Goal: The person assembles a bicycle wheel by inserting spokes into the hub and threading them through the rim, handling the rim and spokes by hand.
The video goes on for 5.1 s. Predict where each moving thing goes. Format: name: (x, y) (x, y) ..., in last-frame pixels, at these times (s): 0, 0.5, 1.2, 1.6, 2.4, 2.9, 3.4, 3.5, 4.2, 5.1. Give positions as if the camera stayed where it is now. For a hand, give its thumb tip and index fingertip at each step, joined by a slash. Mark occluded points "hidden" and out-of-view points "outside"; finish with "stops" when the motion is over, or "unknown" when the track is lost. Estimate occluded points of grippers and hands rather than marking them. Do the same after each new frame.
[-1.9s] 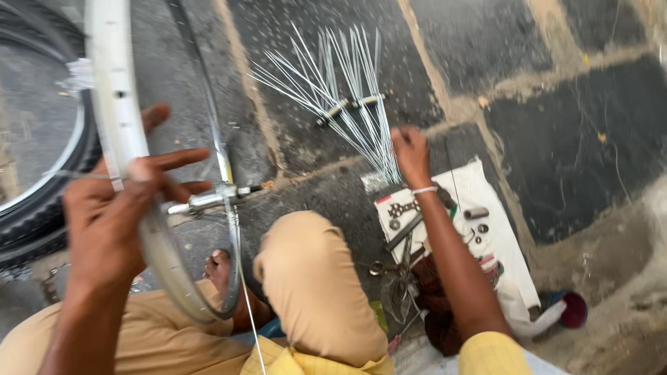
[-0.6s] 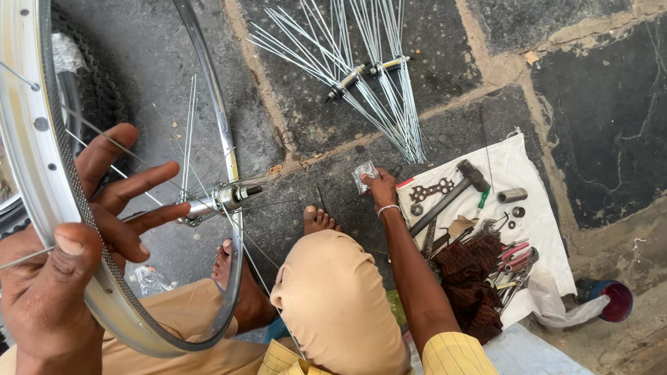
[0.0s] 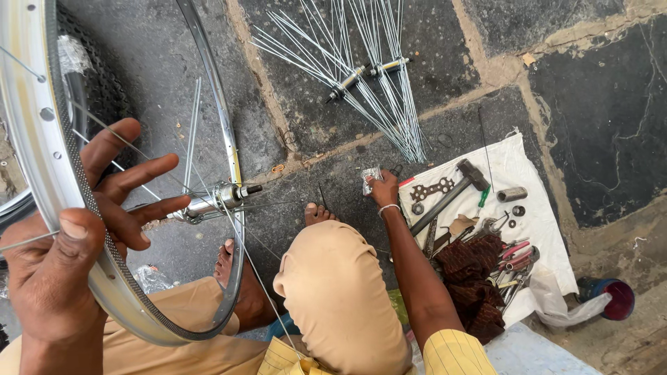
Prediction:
silver bicycle rim: (63, 182) (57, 184) (54, 186) (54, 191) (60, 194) (62, 198) (58, 204) (59, 205) (63, 212) (67, 199)
wheel hub with loose spokes: (214, 200) (214, 196) (211, 198) (205, 203) (203, 202) (201, 206) (199, 206) (198, 207) (196, 210) (190, 199)
small clear packet of spoke nipples: (371, 178) (368, 174) (369, 167) (367, 169) (369, 169) (371, 173) (374, 168) (378, 166) (371, 172) (394, 182)
left hand: (85, 215)/(135, 231) (82, 213)/(132, 230) (82, 219)/(132, 227) (82, 221)/(135, 236) (86, 227)/(137, 239) (85, 232)/(141, 240) (82, 236)/(140, 243) (82, 237)/(141, 244) (91, 249)/(146, 253) (93, 246)/(148, 253)
right hand: (368, 173)/(368, 171) (363, 173)/(367, 169) (363, 163)/(367, 168) (368, 158)/(368, 157) (367, 163)/(366, 163) (364, 164)/(369, 167) (366, 160)/(379, 168) (367, 163)/(375, 171) (367, 169)/(372, 165) (361, 180)/(362, 170)

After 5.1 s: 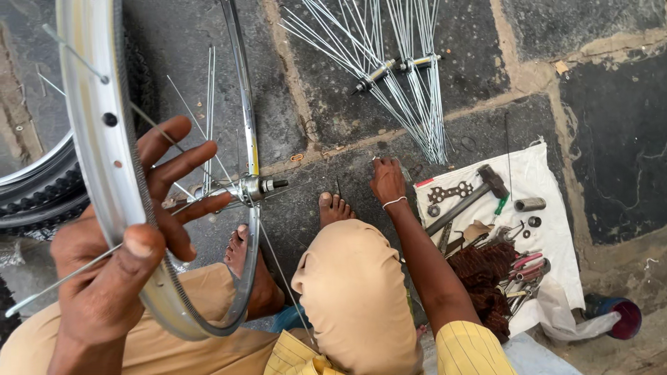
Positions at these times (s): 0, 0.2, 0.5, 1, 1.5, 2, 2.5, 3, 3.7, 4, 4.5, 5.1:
silver bicycle rim: (120, 182) (125, 174) (164, 174) (194, 212) (186, 214) (190, 199) (192, 192) (194, 178) (141, 168) (140, 154) (216, 186) (235, 189)
wheel hub with loose spokes: (240, 190) (228, 200) (231, 238) (239, 264) hidden hidden hidden hidden hidden hidden hidden (157, 269)
left hand: (150, 235)/(191, 242) (149, 232)/(195, 242) (184, 225)/(209, 171) (207, 261)/(260, 231) (197, 262)/(248, 250) (202, 255)/(251, 246) (206, 247)/(254, 238) (211, 230)/(255, 226) (163, 228)/(214, 234) (172, 214)/(215, 199) (233, 195)/(271, 171) (244, 208)/(289, 167)
right hand: (376, 177)/(378, 167) (379, 173)/(382, 167) (363, 95)/(368, 104) outside outside outside outside outside (394, 164)/(400, 160) (386, 160)/(392, 159) (195, 286)/(144, 310) (149, 323)/(38, 333)

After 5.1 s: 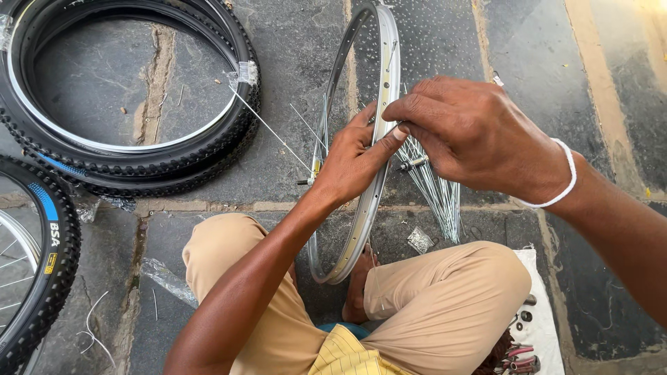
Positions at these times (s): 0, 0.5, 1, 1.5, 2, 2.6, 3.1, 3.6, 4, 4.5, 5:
silver bicycle rim: (380, 141) (381, 141) (383, 144) (384, 144) (385, 140) (387, 142) (385, 140) (371, 140) (327, 137) (306, 128) (279, 127)
wheel hub with loose spokes: (314, 180) (315, 182) (320, 180) (318, 180) (317, 178) (316, 179) (315, 179) (326, 178) (335, 177) (319, 174) (309, 162)
left hand: (403, 134)/(398, 144) (404, 135)/(402, 140) (404, 138)/(404, 136) (405, 137)/(403, 141) (403, 138)/(403, 143) (406, 138)/(403, 142) (404, 139)/(400, 146) (394, 135)/(390, 151) (364, 145)/(360, 135) (363, 136)/(351, 120) (355, 141)/(325, 102)
right hand: (413, 125)/(394, 113) (416, 122)/(394, 117) (417, 124)/(389, 119) (425, 127)/(398, 124) (411, 131)/(428, 128) (402, 133)/(437, 125) (388, 131)/(420, 119) (432, 133)/(448, 127) (429, 239)/(431, 240) (404, 253)/(408, 254) (403, 244)/(411, 243)

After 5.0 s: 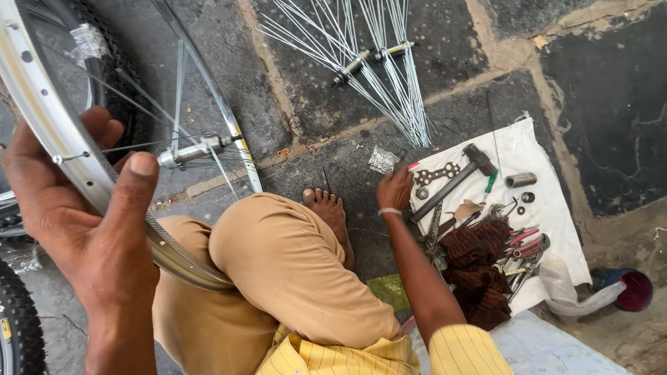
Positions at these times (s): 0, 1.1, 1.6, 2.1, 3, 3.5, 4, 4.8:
silver bicycle rim: (73, 156) (68, 150) (105, 162) stops
wheel hub with loose spokes: (196, 152) (176, 141) stops
small clear packet of spoke nipples: (382, 160) (388, 161) (388, 196) (361, 220) (327, 226) (335, 224) (378, 216) (382, 171)
large metal scissors: (434, 248) (434, 248) (434, 248) (430, 252) (426, 233) (436, 231) (425, 250) (391, 261)
left hand: (151, 162)/(60, 123) (182, 211)/(100, 203) (351, 207)/(357, 184) (325, 209)/(329, 202) (349, 216)/(340, 200) (347, 221)/(336, 187) (376, 219)/(379, 208) (178, 178)/(49, 150)
right hand: (386, 173)/(396, 169) (395, 163)/(395, 159) (392, 215)/(394, 199) (402, 250)/(431, 265) (438, 301)/(480, 266) (434, 289)/(482, 276) (415, 266)/(437, 266) (383, 170)/(380, 165)

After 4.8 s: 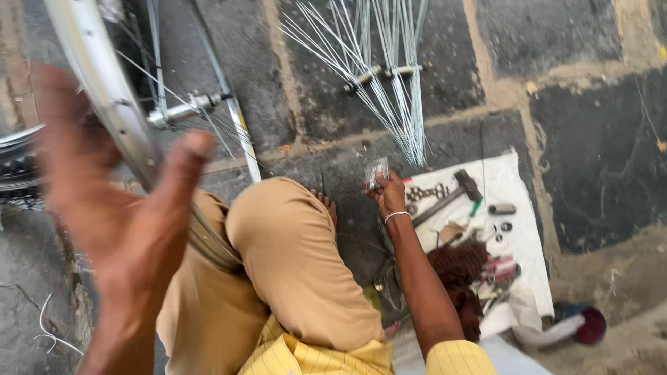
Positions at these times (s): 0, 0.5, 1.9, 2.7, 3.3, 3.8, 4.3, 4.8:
silver bicycle rim: (125, 120) (142, 116) (147, 140) (147, 140) (128, 144) (126, 149) stops
wheel hub with loose spokes: (185, 109) (178, 93) (181, 96) (181, 94) (174, 98) stops
small clear packet of spoke nipples: (377, 174) (362, 167) (362, 157) (368, 161) (371, 167) (374, 167) (372, 163) (368, 160)
left hand: (202, 148)/(77, 97) (194, 152)/(133, 95) (195, 165)/(131, 109) (195, 169)/(132, 115) (192, 171)/(128, 122) (191, 178)/(128, 131) stops
right hand: (377, 173)/(375, 168) (371, 165)/(369, 166) (371, 157)/(374, 161) (366, 162)/(376, 157) (365, 166)/(375, 161) (370, 158)/(368, 162) (369, 161)/(371, 162) (377, 158)/(377, 161)

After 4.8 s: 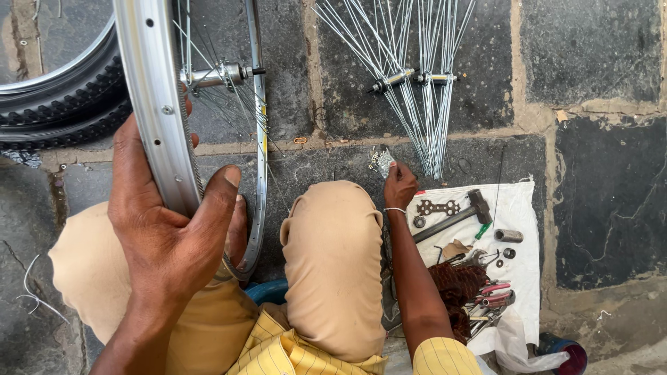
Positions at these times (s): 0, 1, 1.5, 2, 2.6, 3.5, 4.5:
silver bicycle rim: (165, 133) (169, 134) (170, 134) (170, 135) (161, 129) (162, 130) (182, 120)
wheel hub with loose spokes: (214, 76) (215, 78) (218, 77) (220, 78) (214, 72) (213, 75) (245, 88)
small clear packet of spoke nipples: (385, 162) (385, 161) (384, 161) (383, 163) (379, 156) (398, 159) (535, 175)
left hand: (228, 174)/(169, 110) (228, 171)/(169, 105) (228, 170)/(171, 106) (231, 167)/(169, 103) (228, 170)/(168, 105) (221, 169)/(165, 102) (253, 169)/(185, 90)
right hand: (395, 162)/(394, 165) (393, 159)/(396, 158) (393, 162)/(395, 164) (391, 161)/(393, 162) (389, 163)/(392, 161) (410, 169)/(410, 166) (263, 159)/(262, 148)

